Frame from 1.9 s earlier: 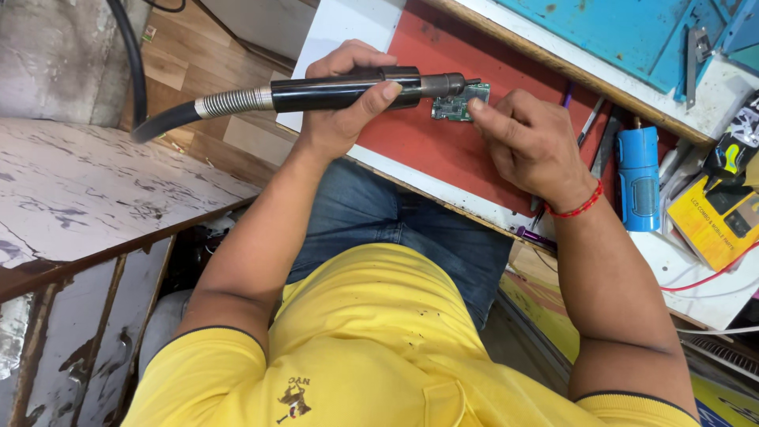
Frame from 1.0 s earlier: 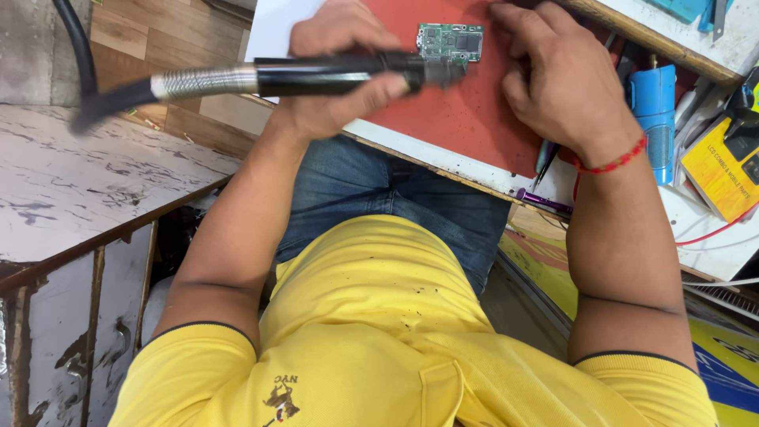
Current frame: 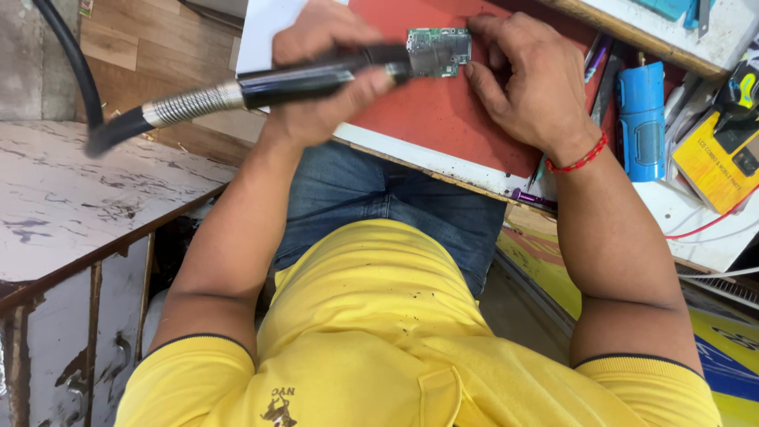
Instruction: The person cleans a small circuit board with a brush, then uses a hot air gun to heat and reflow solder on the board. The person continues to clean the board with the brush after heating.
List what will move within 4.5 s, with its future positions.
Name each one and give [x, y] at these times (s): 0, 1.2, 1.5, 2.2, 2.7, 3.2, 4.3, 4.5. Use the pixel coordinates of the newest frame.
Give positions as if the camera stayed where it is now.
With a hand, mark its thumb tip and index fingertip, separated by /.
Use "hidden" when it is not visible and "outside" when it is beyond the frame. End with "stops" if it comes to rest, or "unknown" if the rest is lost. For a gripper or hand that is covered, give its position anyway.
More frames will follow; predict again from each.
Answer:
black hot air gun: [314, 79] [306, 63] [315, 76] [313, 71] [322, 84] [314, 79] [296, 66] [294, 61]
left hand: [388, 72]/[371, 40] [380, 59]/[369, 32] [385, 66]/[373, 38] [391, 69]/[370, 36] [393, 76]/[376, 42] [385, 64]/[374, 34] [379, 55]/[360, 40] [369, 65]/[357, 38]

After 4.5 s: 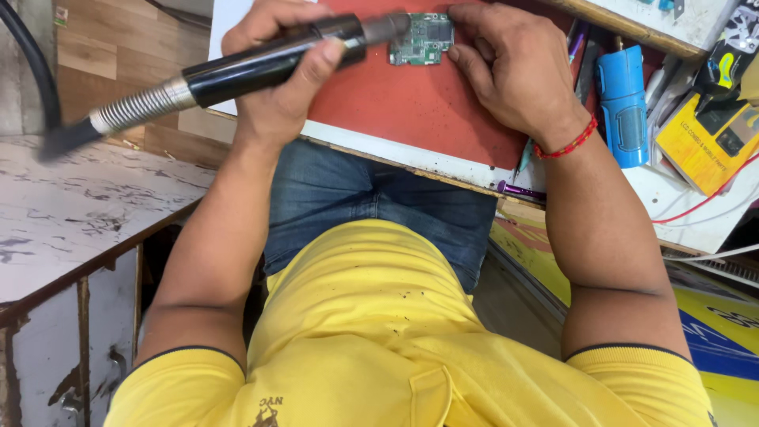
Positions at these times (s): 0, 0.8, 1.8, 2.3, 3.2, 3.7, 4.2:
black hot air gun: [267, 63] [269, 65] [287, 81] [280, 79] [272, 68] [274, 70] [263, 61]
left hand: [344, 63]/[330, 36] [352, 67]/[336, 34] [364, 76]/[343, 40] [356, 69]/[345, 44] [345, 56]/[328, 33] [353, 62]/[334, 33] [330, 49]/[318, 23]
right hand: [461, 54]/[459, 19] [460, 55]/[458, 22] [457, 54]/[467, 40] [469, 59]/[474, 47] [446, 74]/[476, 56] [449, 72]/[455, 18] [437, 101]/[438, 33]

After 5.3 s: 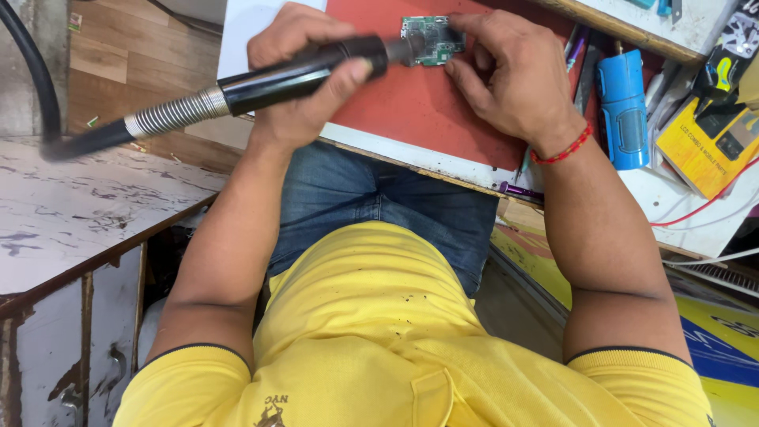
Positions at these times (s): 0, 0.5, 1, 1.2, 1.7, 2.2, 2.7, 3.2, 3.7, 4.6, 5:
black hot air gun: [294, 78] [290, 73] [306, 86] [299, 88] [297, 83] [294, 85] [303, 91] [304, 85] [308, 96] [292, 80] [291, 76]
small green circuit board: [432, 39] [433, 40] [424, 41] [422, 46] [430, 39] [428, 42] [428, 45] [426, 47] [428, 49] [427, 61] [430, 54]
left hand: [366, 68]/[346, 36] [357, 55]/[340, 29] [368, 74]/[349, 42] [363, 69]/[344, 40] [358, 57]/[343, 35] [358, 64]/[345, 43] [368, 81]/[356, 53] [372, 74]/[353, 44] [374, 83]/[356, 53] [371, 84]/[344, 73] [363, 74]/[344, 61]
right hand: [457, 70]/[456, 31] [460, 66]/[468, 33] [461, 68]/[463, 26] [459, 70]/[461, 30] [468, 58]/[465, 27] [462, 61]/[461, 31] [466, 60]/[471, 50] [462, 60]/[470, 40] [467, 64]/[489, 60] [470, 73]/[497, 71] [468, 67]/[491, 62]

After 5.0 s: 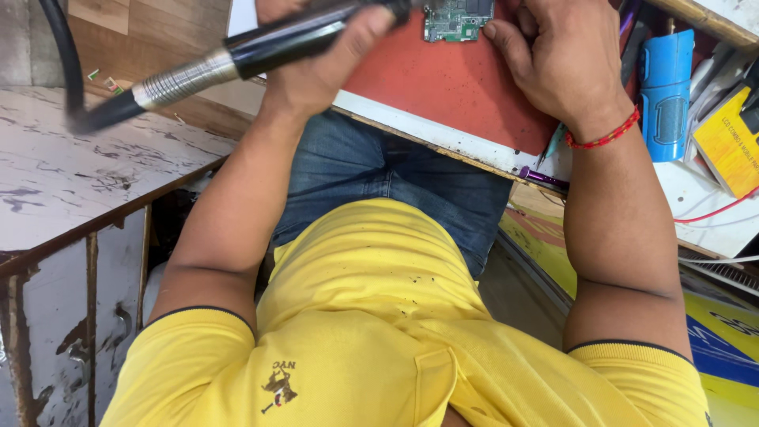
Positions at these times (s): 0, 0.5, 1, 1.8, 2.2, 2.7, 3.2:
black hot air gun: [308, 32] [314, 31] [305, 19] [325, 61] [300, 36] [310, 48] [314, 67]
small green circuit board: [458, 17] [450, 13] [456, 1] outside outside [449, 15] [450, 13]
left hand: [387, 35]/[366, 19] [383, 18]/outside [370, 2]/outside [392, 56]/[367, 15] [365, 14]/outside [380, 37]/outside [391, 70]/[374, 35]
right hand: [497, 34]/[523, 30] [481, 27]/outside [488, 18]/outside [497, 21]/outside [497, 23]/outside [488, 34]/outside [487, 31]/outside

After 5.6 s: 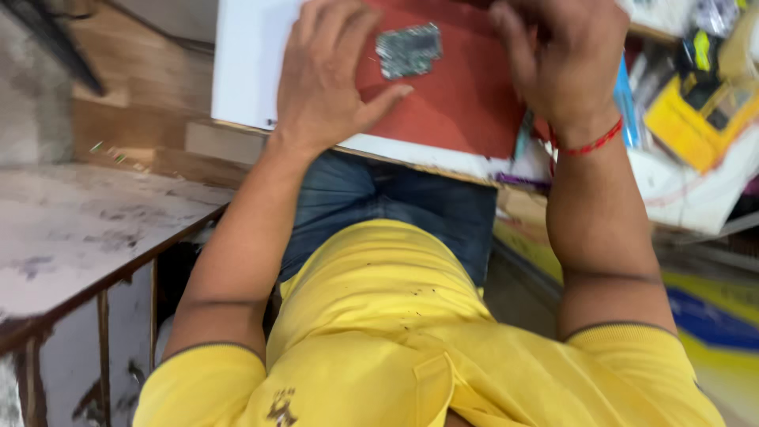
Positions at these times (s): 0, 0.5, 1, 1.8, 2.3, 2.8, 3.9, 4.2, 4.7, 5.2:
small green circuit board: [408, 51] [408, 60] [407, 69] [406, 71] [406, 67] [401, 68] [405, 57] stops
purple toothbrush: hidden [546, 112] [478, 100] [448, 108] [421, 92] [430, 71] [415, 88] [437, 64] [455, 57] [445, 47]
right hand: [510, 36]/[518, 33] [537, 109]/[546, 100] [489, 126]/[486, 109] [454, 131]/[457, 111] [455, 132]/[431, 92] [456, 120]/[438, 79] [444, 124]/[422, 88] [465, 112]/[443, 68] [473, 105]/[459, 61] [462, 96]/[447, 51]

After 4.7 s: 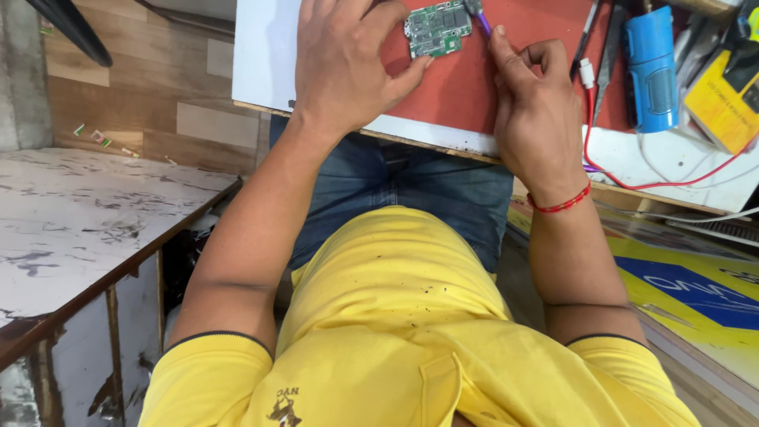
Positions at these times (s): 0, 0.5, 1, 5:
right hand: [505, 82]/[494, 33] [495, 71]/[484, 21] [512, 89]/[497, 38] [509, 76]/[479, 31]

